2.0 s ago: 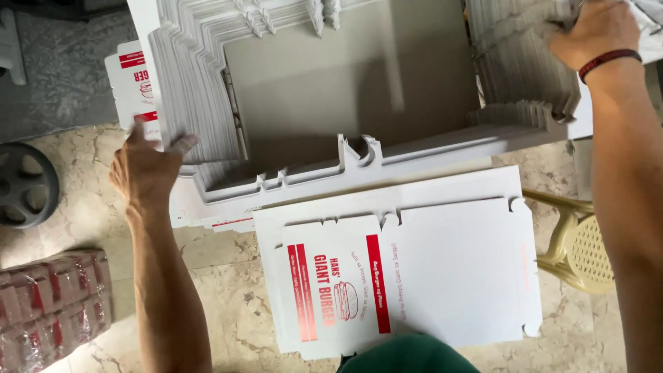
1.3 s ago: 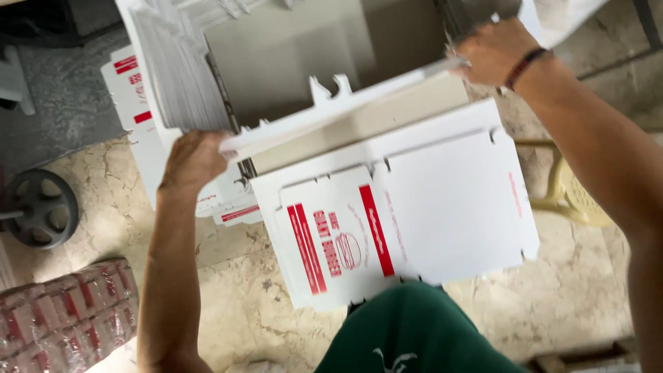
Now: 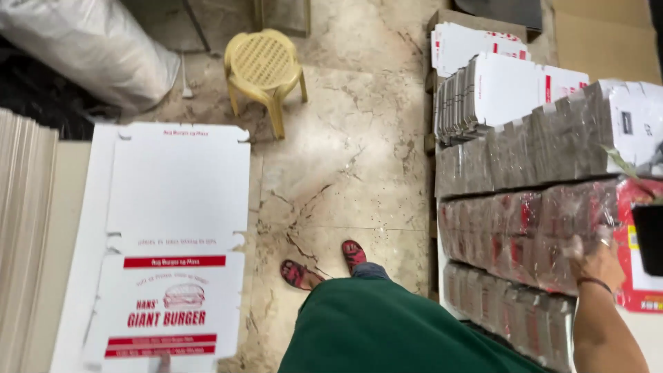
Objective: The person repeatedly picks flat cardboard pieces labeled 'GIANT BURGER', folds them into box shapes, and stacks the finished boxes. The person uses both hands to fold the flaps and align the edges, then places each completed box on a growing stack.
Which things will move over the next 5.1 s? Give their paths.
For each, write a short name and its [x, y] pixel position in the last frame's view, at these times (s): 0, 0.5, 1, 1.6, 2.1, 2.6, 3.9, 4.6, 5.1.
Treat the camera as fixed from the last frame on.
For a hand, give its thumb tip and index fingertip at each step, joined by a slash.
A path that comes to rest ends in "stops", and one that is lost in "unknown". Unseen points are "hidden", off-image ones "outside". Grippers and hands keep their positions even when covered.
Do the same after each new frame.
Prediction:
die-cut Giant Burger box blanks: hidden [180, 234] [179, 248] [149, 343] [156, 328] [101, 314] outside outside outside

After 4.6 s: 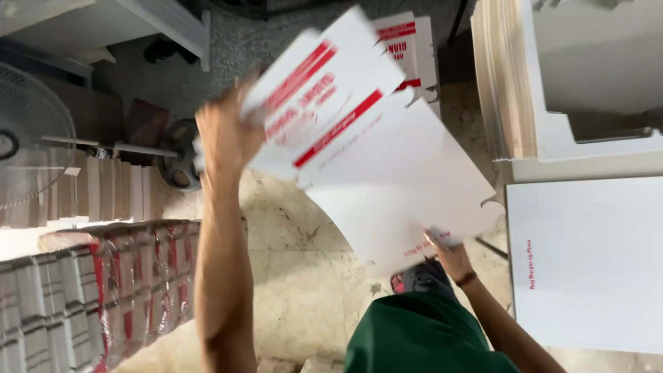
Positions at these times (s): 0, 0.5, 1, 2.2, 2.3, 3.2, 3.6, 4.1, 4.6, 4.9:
die-cut Giant Burger box blanks: [357, 150] [393, 95] [395, 93] [483, 165] stops
rectangular Giant Burger printed sheets: [606, 264] [606, 264] [606, 264] outside outside outside outside outside outside outside
left hand: [271, 106]/[260, 77] [352, 188]/[344, 154] unknown
right hand: [429, 243]/[427, 231] [404, 185]/[405, 192] [409, 226]/[410, 226] outside outside outside outside outside outside outside

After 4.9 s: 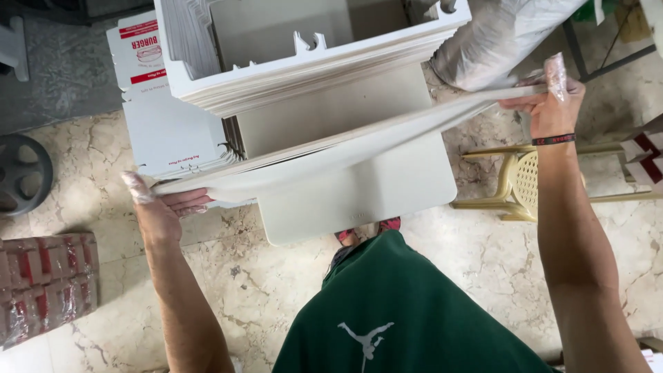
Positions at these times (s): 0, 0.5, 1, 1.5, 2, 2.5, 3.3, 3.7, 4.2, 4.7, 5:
rectangular Giant Burger printed sheets: [347, 147] [351, 184] [351, 177] [352, 177] [358, 176] [351, 177] [344, 184] [343, 186] [337, 175] [342, 185] [347, 188]
left hand: [123, 181]/[149, 175] [259, 263]/[250, 257] [284, 231]/[271, 226] [452, 192]/[422, 158] [438, 192]/[417, 155] [437, 191]/[424, 154] [405, 146]/[406, 116] [411, 168]/[426, 140] [412, 146]/[417, 125] [375, 186]/[378, 168] [263, 203]/[236, 197]
right hand: [541, 63]/[528, 86] [465, 213]/[470, 202] [469, 193]/[460, 194] [460, 209]/[455, 223] [459, 214]/[473, 230] [466, 214]/[460, 224] [431, 116]/[444, 127] [431, 121]/[441, 128] [420, 113]/[418, 113] [523, 210]/[519, 205] [436, 242]/[428, 244]

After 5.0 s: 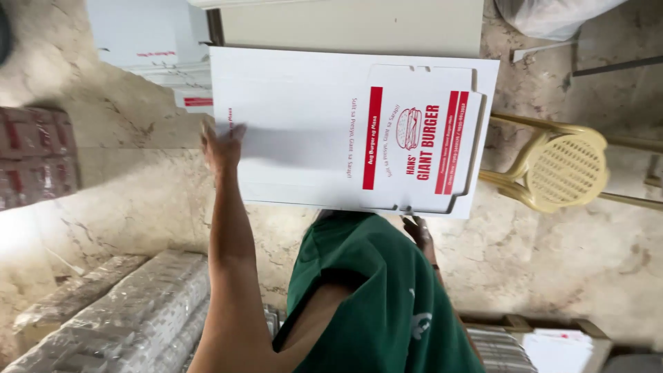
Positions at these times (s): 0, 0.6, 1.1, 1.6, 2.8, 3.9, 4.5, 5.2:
rectangular Giant Burger printed sheets: [347, 135] [351, 129] [348, 123] [351, 113] [349, 122] [356, 118] [353, 126] [317, 134]
left hand: [245, 135]/[215, 121] [276, 187]/[261, 158] [355, 181]/[393, 188] [355, 167]/[398, 178] [352, 178]/[391, 164] [337, 164]/[377, 158] [339, 171]/[376, 156] [239, 172]/[280, 162]
right hand: [425, 218]/[417, 215] [376, 199]/[378, 201] [368, 191]/[368, 198] [370, 185]/[375, 200] [359, 190]/[350, 202] [353, 177]/[354, 195] [357, 184]/[353, 196] [248, 200]/[250, 209]

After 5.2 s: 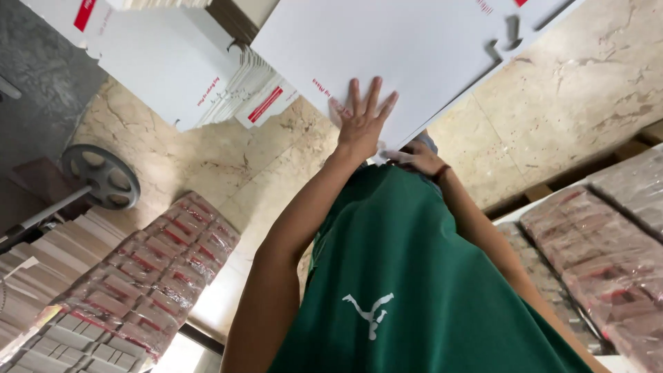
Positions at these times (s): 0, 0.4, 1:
rectangular Giant Burger printed sheets: [414, 26] [403, 37] [405, 35]

